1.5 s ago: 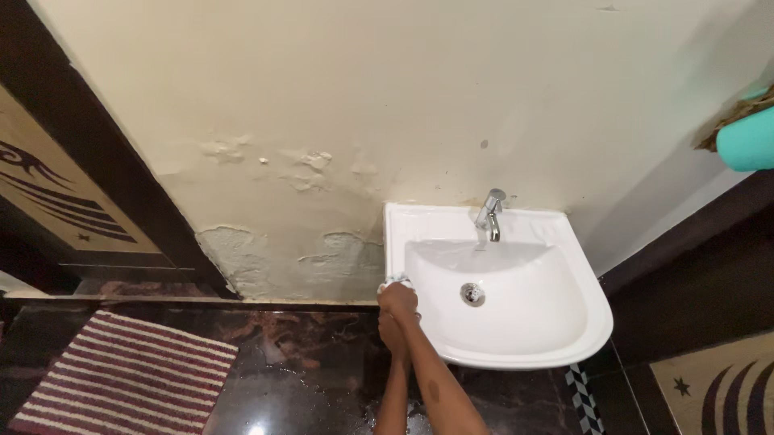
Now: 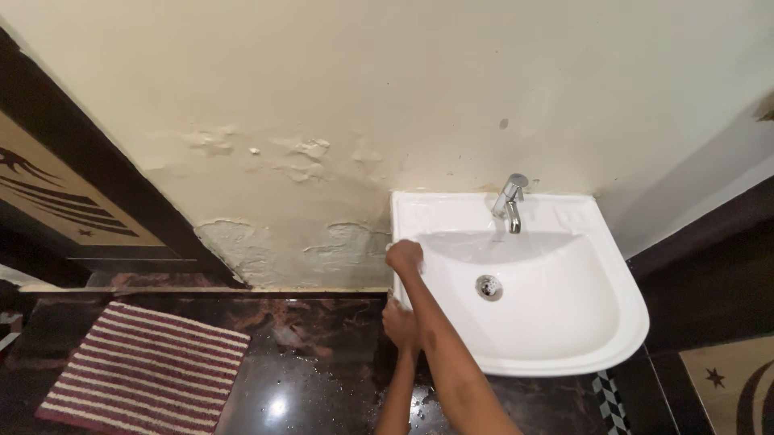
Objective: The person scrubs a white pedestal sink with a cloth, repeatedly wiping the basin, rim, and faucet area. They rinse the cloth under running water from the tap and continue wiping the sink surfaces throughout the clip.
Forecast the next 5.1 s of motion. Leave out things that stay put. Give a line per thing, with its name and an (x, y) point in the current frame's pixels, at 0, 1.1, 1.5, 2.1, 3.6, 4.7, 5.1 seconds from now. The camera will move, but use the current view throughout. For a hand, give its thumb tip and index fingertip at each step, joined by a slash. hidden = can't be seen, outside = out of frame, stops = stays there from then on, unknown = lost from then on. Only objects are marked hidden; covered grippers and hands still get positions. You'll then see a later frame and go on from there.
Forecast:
small soapy scrubbing cloth: (394, 248) (402, 239) (400, 290) (409, 304) (434, 329) (405, 244) (408, 265)
left hand: (416, 296)/(402, 303) (407, 298)/(396, 280) (383, 301)/(382, 293) (375, 296)/(374, 289) (390, 345)/(377, 330) (352, 284)/(356, 280) (354, 282)/(357, 278)
right hand: (392, 251)/(399, 253) (383, 246)/(398, 252) (393, 310)/(400, 306) (399, 322)/(403, 319) (425, 339)/(430, 318) (395, 258)/(406, 245) (400, 275)/(410, 264)

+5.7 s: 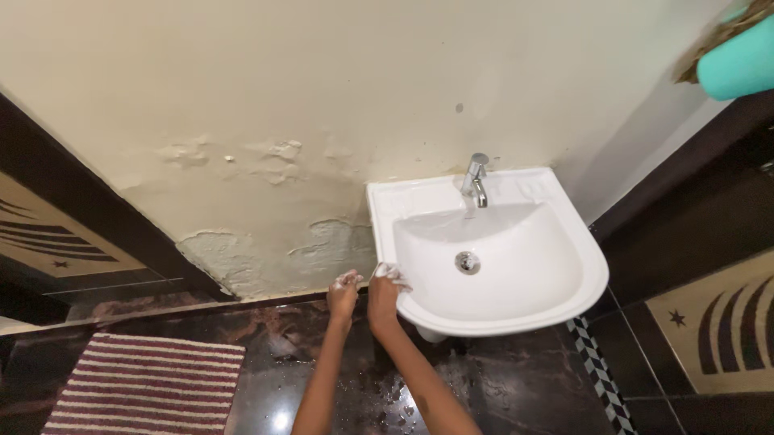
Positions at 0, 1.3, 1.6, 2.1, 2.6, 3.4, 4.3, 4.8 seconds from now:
small soapy scrubbing cloth: (387, 272) (390, 258) (392, 221) (389, 260) (488, 313) (422, 304) (510, 314) (403, 298)
left hand: (353, 275)/(355, 273) (352, 273)/(348, 268) (336, 270)/(337, 268) (349, 283)/(349, 279) (413, 309)/(408, 311) (401, 288)/(385, 298) (397, 283)/(390, 300) (390, 277)/(382, 292)
right hand: (383, 279)/(392, 271) (385, 264)/(392, 256) (387, 224)/(393, 219) (386, 268)/(396, 252) (480, 326)/(477, 305) (413, 327)/(419, 297) (502, 333)/(500, 307) (393, 319)/(400, 290)

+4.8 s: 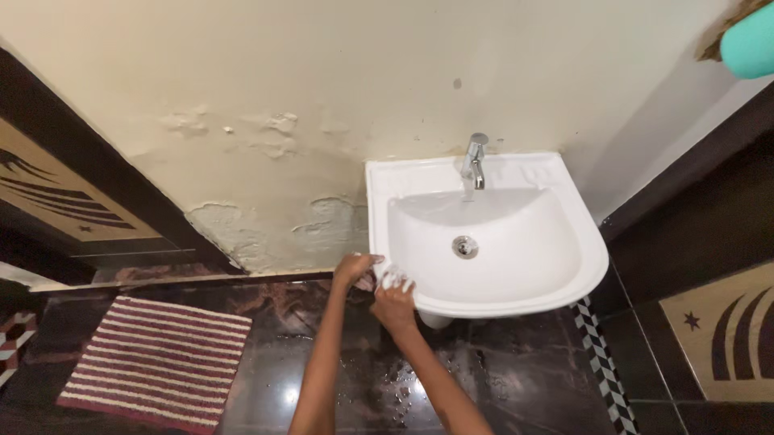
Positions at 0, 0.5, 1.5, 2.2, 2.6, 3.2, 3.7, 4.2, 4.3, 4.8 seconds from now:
small soapy scrubbing cloth: (392, 278) (384, 228) (476, 301) (387, 263) (383, 202) (408, 282) (540, 302) (506, 300) (478, 296) (529, 297)
left hand: (380, 256)/(372, 271) (344, 236)/(358, 250) (399, 281)/(395, 283) (342, 238)/(367, 251) (325, 242)/(346, 246) (392, 281)/(376, 267) (418, 303)/(419, 282) (417, 307)/(429, 290) (417, 303)/(425, 286) (410, 302)/(415, 282)
right hand: (381, 298)/(389, 270) (368, 248)/(381, 225) (468, 326)/(467, 295) (370, 276)/(380, 258) (364, 215)/(377, 194) (400, 297)/(403, 277) (540, 317)/(529, 297) (494, 321)/(496, 290) (468, 313)/(468, 287) (526, 323)/(520, 293)

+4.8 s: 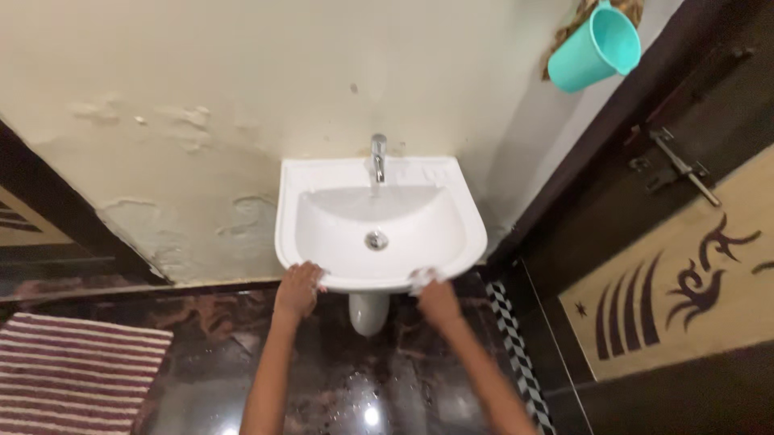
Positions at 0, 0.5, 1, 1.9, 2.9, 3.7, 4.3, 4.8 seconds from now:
small soapy scrubbing cloth: (423, 279) (388, 278) (406, 280) (321, 276) (363, 288) (294, 259) (399, 283) (420, 282)
left hand: (316, 286)/(321, 268) (328, 286)/(327, 266) (323, 286)/(324, 269) (315, 260)/(297, 241) (295, 256)/(304, 242) (230, 259)/(229, 248) (327, 290)/(329, 287) (330, 294)/(327, 290)
right hand: (421, 302)/(415, 276) (378, 294)/(379, 270) (404, 296)/(395, 276) (301, 290)/(305, 264) (358, 306)/(353, 286) (286, 277)/(286, 278) (405, 295)/(388, 278) (417, 292)/(408, 281)

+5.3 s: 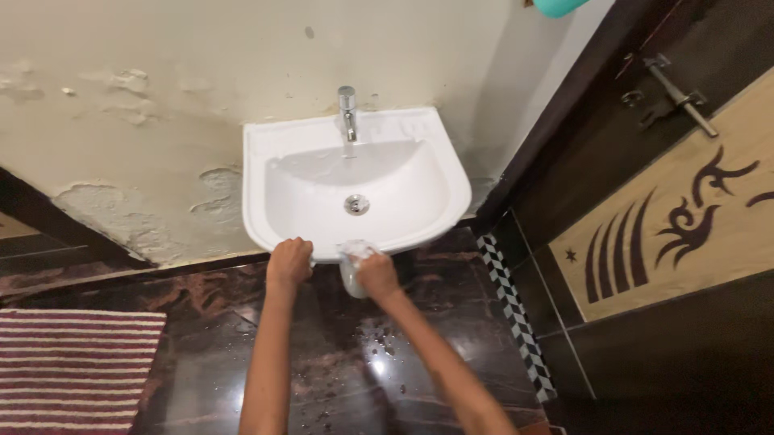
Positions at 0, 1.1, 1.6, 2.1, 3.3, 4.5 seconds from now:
small soapy scrubbing cloth: (356, 251) (453, 197) (443, 227) (436, 158) (442, 172) (452, 214)
left hand: (303, 261)/(304, 256) (408, 248)/(399, 240) (405, 253)/(399, 247) (411, 250)/(395, 241) (419, 254)/(401, 240) (418, 250)/(403, 241)
right hand: (358, 266)/(347, 253) (460, 210)/(448, 203) (434, 230)/(427, 227) (432, 176)/(433, 162) (438, 186)/(435, 174) (440, 232)/(446, 231)

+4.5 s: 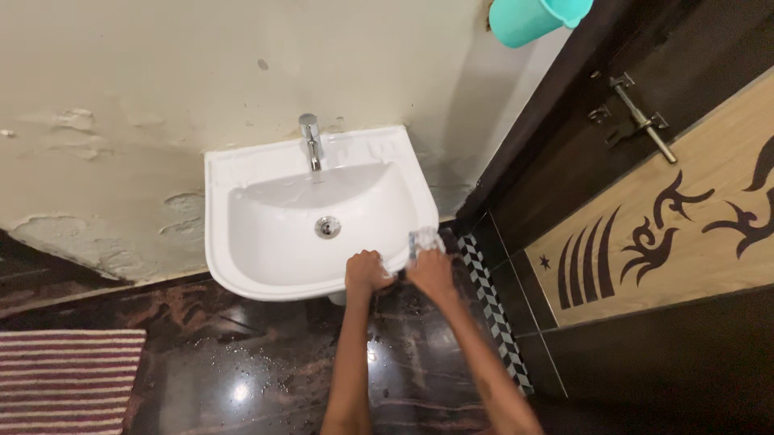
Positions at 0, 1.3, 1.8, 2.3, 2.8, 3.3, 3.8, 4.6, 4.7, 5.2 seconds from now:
small soapy scrubbing cloth: (424, 242) (423, 239) (435, 199) (413, 151) (438, 222) (428, 176) (429, 182) (439, 202) (431, 186) (417, 162)
left hand: (392, 277)/(376, 267) (401, 267)/(383, 261) (334, 160)/(292, 144) (330, 152)/(301, 140) (330, 156)/(299, 145) (329, 149)/(300, 136) stops
right hand: (412, 261)/(418, 259) (413, 251)/(412, 241) (413, 204)/(431, 201) (397, 157)/(410, 136) (422, 243)/(427, 228) (422, 179)/(436, 173) (423, 188)/(435, 180) (436, 201)/(444, 203) (430, 187)/(441, 188) (419, 162)/(426, 163)

